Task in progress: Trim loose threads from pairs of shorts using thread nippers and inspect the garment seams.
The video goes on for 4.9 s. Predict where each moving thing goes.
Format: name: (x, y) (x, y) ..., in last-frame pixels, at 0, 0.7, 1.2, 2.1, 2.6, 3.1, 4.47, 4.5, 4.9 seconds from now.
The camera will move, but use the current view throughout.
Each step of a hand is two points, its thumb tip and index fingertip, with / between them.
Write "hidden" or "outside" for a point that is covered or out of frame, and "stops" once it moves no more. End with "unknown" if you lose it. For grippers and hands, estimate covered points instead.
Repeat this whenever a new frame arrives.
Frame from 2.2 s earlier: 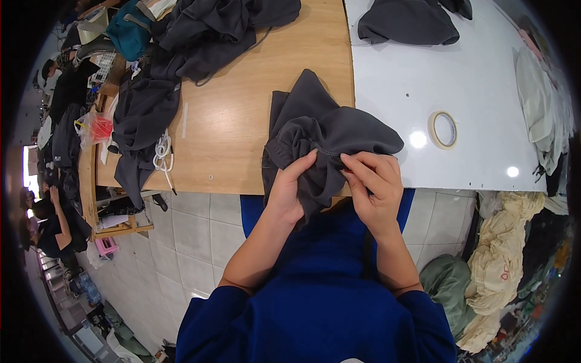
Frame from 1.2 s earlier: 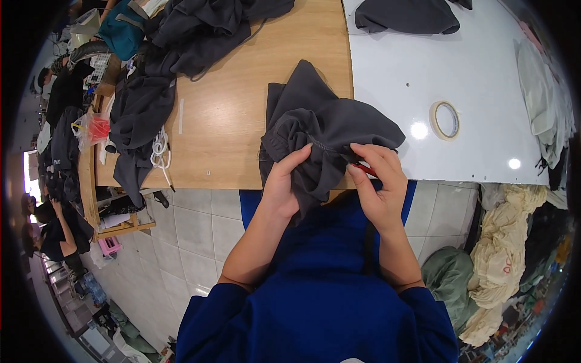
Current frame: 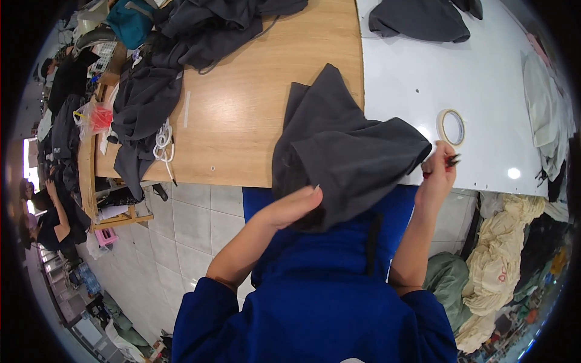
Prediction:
dark gray shorts: (340, 150) (341, 142) (279, 143) (366, 132) stops
red thread nippers: (442, 166) (378, 182) (388, 148) (435, 155) (357, 180) (353, 174) (358, 184) stops
left hand: (315, 182)/(332, 174) (263, 146)/(302, 126) (211, 139)/(212, 134) (302, 160)/(301, 168) (322, 157)/(325, 153) (326, 156)/(327, 152) (326, 154)/(329, 157) stops
right hand: (438, 146)/(436, 143) (362, 184)/(378, 151) (387, 132)/(380, 121) (441, 139)/(433, 124) (352, 181)/(353, 162) (354, 180)/(354, 163) (358, 186)/(357, 172) stops

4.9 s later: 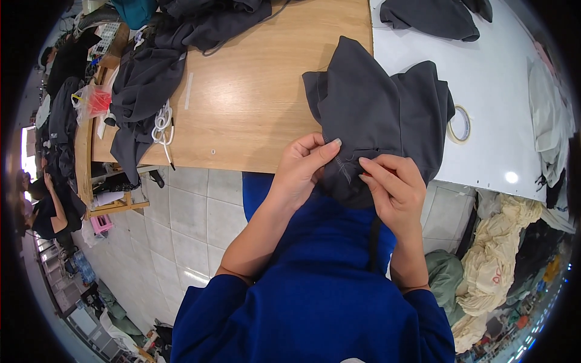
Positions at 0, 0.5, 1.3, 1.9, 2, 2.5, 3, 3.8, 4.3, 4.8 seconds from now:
dark gray shorts: (378, 121) (377, 121) (377, 120) (376, 121) (377, 119) (379, 118) (370, 119) (354, 122) stops
red thread nippers: (368, 173) (359, 171) (367, 172) (381, 178) (367, 189) (365, 181) (387, 181) (394, 153) (391, 150) (307, 155)
left hand: (334, 141)/(335, 143) (329, 136)/(332, 146) (330, 137)/(337, 144) (328, 137)/(333, 150) (330, 139)/(333, 154) (317, 134)/(322, 148) (298, 127)/(300, 117) (260, 122)/(257, 118) (276, 140)/(274, 136) (279, 141)/(275, 138)
right hand: (367, 176)/(366, 161) (362, 177)/(360, 160) (361, 178)/(364, 159) (358, 177)/(370, 151) (346, 179)/(353, 156) (344, 172)/(349, 160) (368, 188)/(374, 161) (386, 153)/(389, 138) (388, 154)/(387, 139) (308, 158)/(308, 142)

